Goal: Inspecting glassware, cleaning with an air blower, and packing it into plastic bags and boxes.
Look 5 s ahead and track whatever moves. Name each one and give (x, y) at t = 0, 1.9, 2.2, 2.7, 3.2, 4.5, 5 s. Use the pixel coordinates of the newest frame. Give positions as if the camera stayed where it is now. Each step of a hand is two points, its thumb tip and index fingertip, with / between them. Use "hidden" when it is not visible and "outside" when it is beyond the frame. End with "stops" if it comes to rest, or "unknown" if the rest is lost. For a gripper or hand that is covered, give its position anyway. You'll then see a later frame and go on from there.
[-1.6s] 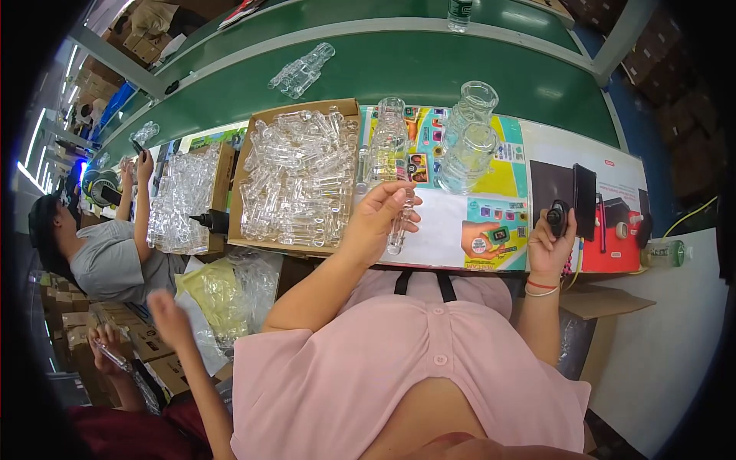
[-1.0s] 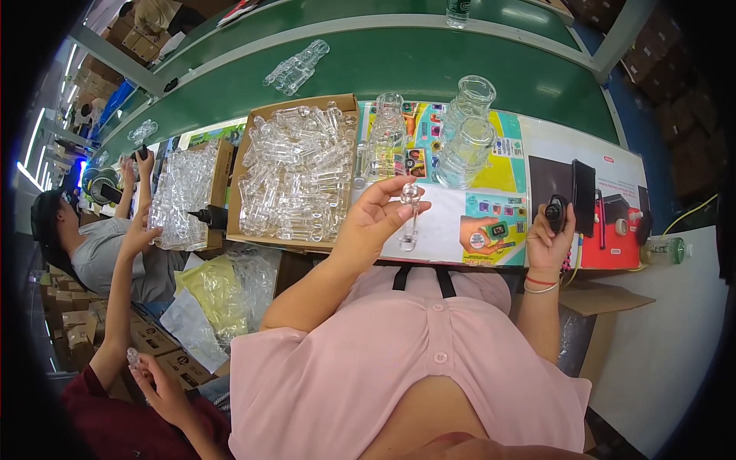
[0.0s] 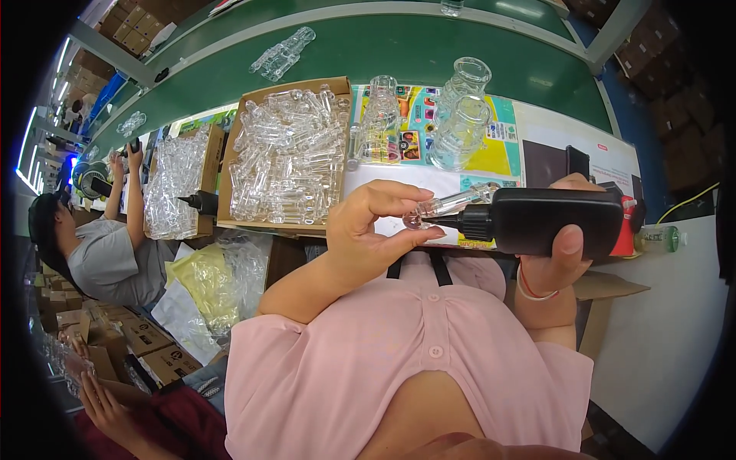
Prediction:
black glue bottle: (541, 222) (494, 331) (498, 330) (516, 318) (507, 322) (541, 135) (542, 136)
small clear glass arm piece: (451, 204) (428, 253) (427, 247) (427, 250) (416, 275) (439, 209) (450, 205)
left hand: (435, 234)/(409, 207) (422, 259)/(425, 211) (421, 256)/(422, 210) (422, 256)/(425, 213) (413, 256)/(425, 216) (434, 181)/(440, 177) (447, 180)/(448, 183)
right hand: (573, 232)/(556, 188) (501, 322)/(515, 332) (502, 320)/(517, 330) (520, 309)/(534, 308) (510, 313)/(523, 317) (535, 138)/(550, 132) (537, 143)/(561, 130)

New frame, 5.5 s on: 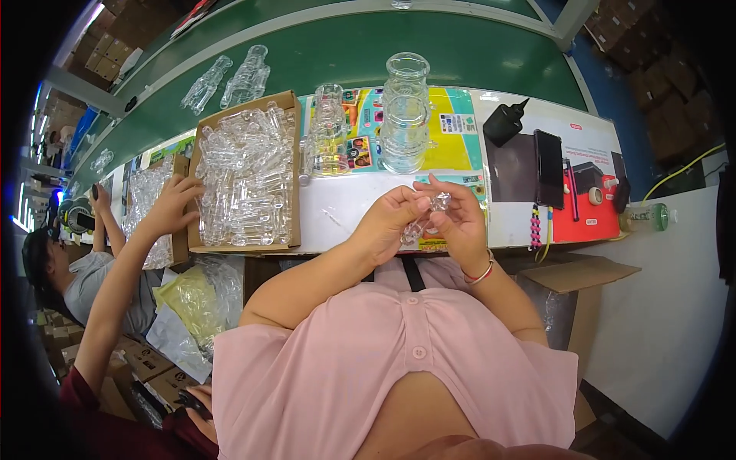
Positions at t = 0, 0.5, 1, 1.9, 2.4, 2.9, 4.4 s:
small clear glass arm piece: (425, 216) (473, 194) (470, 227) (456, 233) (489, 205) (465, 199) (423, 231)
clear glass figurine body: (405, 133) (409, 126) (421, 179) (398, 179) (435, 175) (446, 189) (434, 171)
clear glass figurine body with arm: (328, 130) (328, 130) (328, 130) (328, 130) (328, 130) (328, 130) (353, 171)
left hand: (424, 196)/(421, 199) (410, 175)/(383, 130) (418, 271)/(381, 163) (409, 264)/(376, 164) (425, 228)/(403, 166) (437, 203)/(425, 172) (385, 244)/(295, 161)
right hand: (433, 217)/(436, 186) (495, 176)/(484, 157) (480, 235)/(486, 188) (452, 239)/(472, 200) (516, 187)/(504, 160) (487, 185)/(482, 167) (423, 244)/(438, 195)

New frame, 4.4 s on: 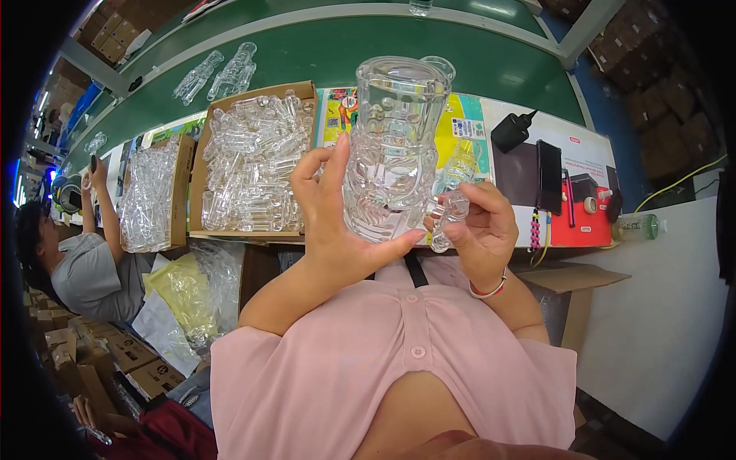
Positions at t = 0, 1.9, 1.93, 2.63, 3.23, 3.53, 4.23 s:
clear glass figurine body with arm: (392, 155) (358, 192) (357, 194) (373, 236) (426, 339) (428, 338) (413, 240)
left hand: (412, 229)/(343, 136) (387, 257)/(350, 167) (388, 260)/(349, 168) (388, 259)/(379, 197) (393, 356)/(450, 294) (395, 359)/(445, 288) (373, 267)/(380, 213)
right hand: (447, 231)/(464, 186) (454, 220)/(444, 189) (454, 219)/(443, 190) (452, 208)/(441, 189) (437, 343)/(389, 310) (450, 329)/(391, 315) (471, 213)/(431, 195)

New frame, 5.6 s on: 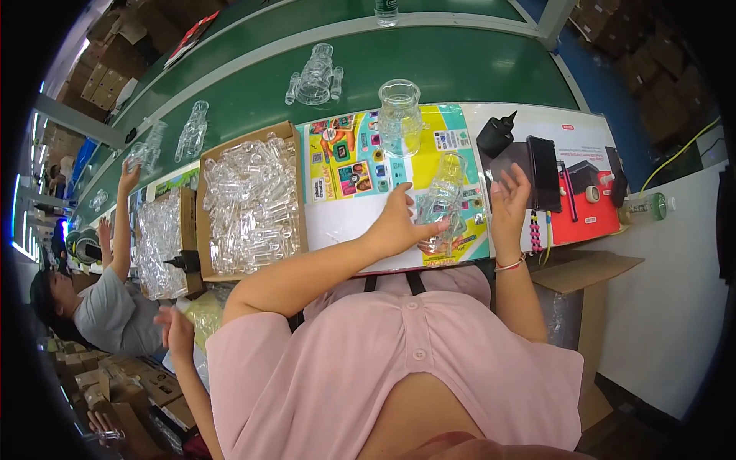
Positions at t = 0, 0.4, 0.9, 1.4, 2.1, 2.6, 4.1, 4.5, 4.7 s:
black glue bottle: (496, 136) (496, 136) (496, 136) (497, 135) (501, 174) (486, 205) (376, 289) (362, 306) (363, 306)
small clear glass arm piece: hidden hidden hidden (230, 216) (274, 221) (315, 222) (382, 239) stops
clear glass figurine body: (440, 205) (416, 224) (335, 162) (344, 183) stops
left hand: (440, 226)/(407, 182) (401, 243)/(384, 217) (359, 201)/(328, 173) (240, 216)/(227, 206) (259, 218)/(253, 206) (295, 241)/(292, 215) (370, 270)/(359, 238) unknown
right hand: (494, 185)/(512, 166) (507, 189)/(522, 170) (506, 148)/(526, 134) (495, 137)/(506, 126) (503, 176)/(514, 151) (482, 215)/(504, 178) (493, 266)/(485, 183) (472, 293)/(476, 205) (468, 298)/(470, 210)

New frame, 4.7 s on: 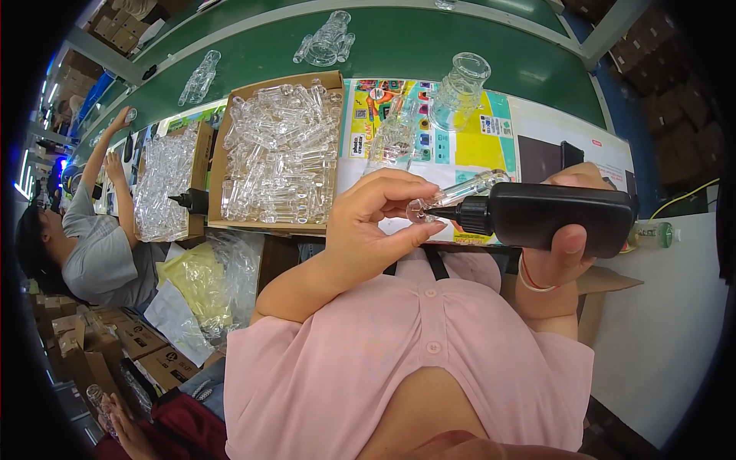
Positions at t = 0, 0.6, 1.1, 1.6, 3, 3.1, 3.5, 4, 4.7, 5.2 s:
black glue bottle: (546, 217) (555, 236) (544, 284) (519, 323) (569, 259) (569, 261) (560, 269) (555, 161) (561, 134) (532, 140)
small clear glass arm piece: (455, 195) (440, 210) (438, 239) (433, 253) (431, 259) (432, 259) (429, 253) (431, 242) (424, 216) (429, 216)
left hand: (434, 227)/(434, 190) (429, 232)/(438, 191) (429, 240)/(437, 190) (425, 250)/(424, 203) (429, 249)/(434, 204) (429, 248)/(434, 203) (429, 238)/(433, 198) (425, 225)/(432, 189) (422, 197)/(429, 190) (428, 200)/(432, 196)
right hand: (570, 249)/(560, 176) (557, 273)/(562, 195) (533, 339)/(566, 262) (515, 308)/(529, 318) (557, 315)/(574, 235) (552, 319)/(573, 238) (529, 321)/(557, 250) (587, 158)/(572, 130) (564, 143)/(561, 135) (517, 145)/(536, 136)

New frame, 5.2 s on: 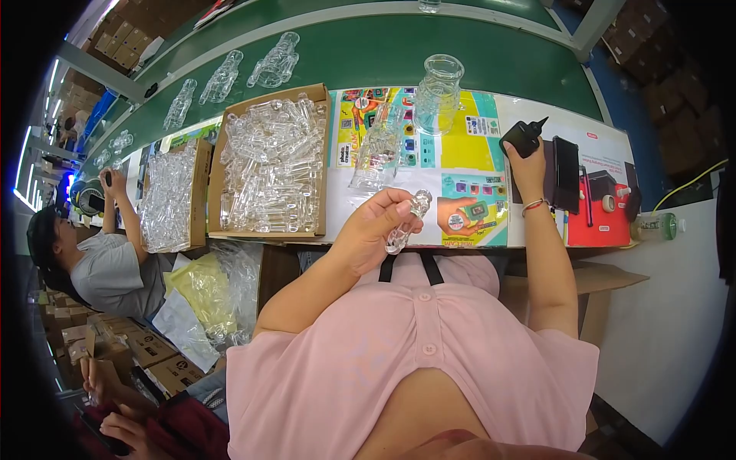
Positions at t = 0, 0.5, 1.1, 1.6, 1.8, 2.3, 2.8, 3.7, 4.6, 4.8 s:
small clear glass arm piece: (408, 221) (410, 220) (419, 182) (438, 212) (436, 216) (437, 226) (438, 224) (441, 220) hidden hidden
clear glass figurine body: (379, 147) (379, 147) (380, 151) (364, 177) (367, 179) (376, 181) (458, 341) (367, 202) (426, 342) (419, 232)
left hand: (405, 205)/(411, 201) (406, 201)/(408, 201) (375, 155)/(357, 139) (385, 265)/(314, 165) (388, 269)/(315, 170) (386, 261)/(324, 161) (402, 349)/(454, 297) (390, 295)/(366, 180) (402, 318)/(428, 279) (408, 294)/(421, 237)
right hand: (507, 144)/(526, 134) (529, 184)/(555, 157) (432, 161)/(425, 161) (462, 204)/(446, 169) (458, 217)/(447, 176) (450, 233)/(457, 189) (486, 338)/(443, 305) (450, 231)/(440, 202) (475, 329)/(408, 301) (435, 199)/(404, 176)

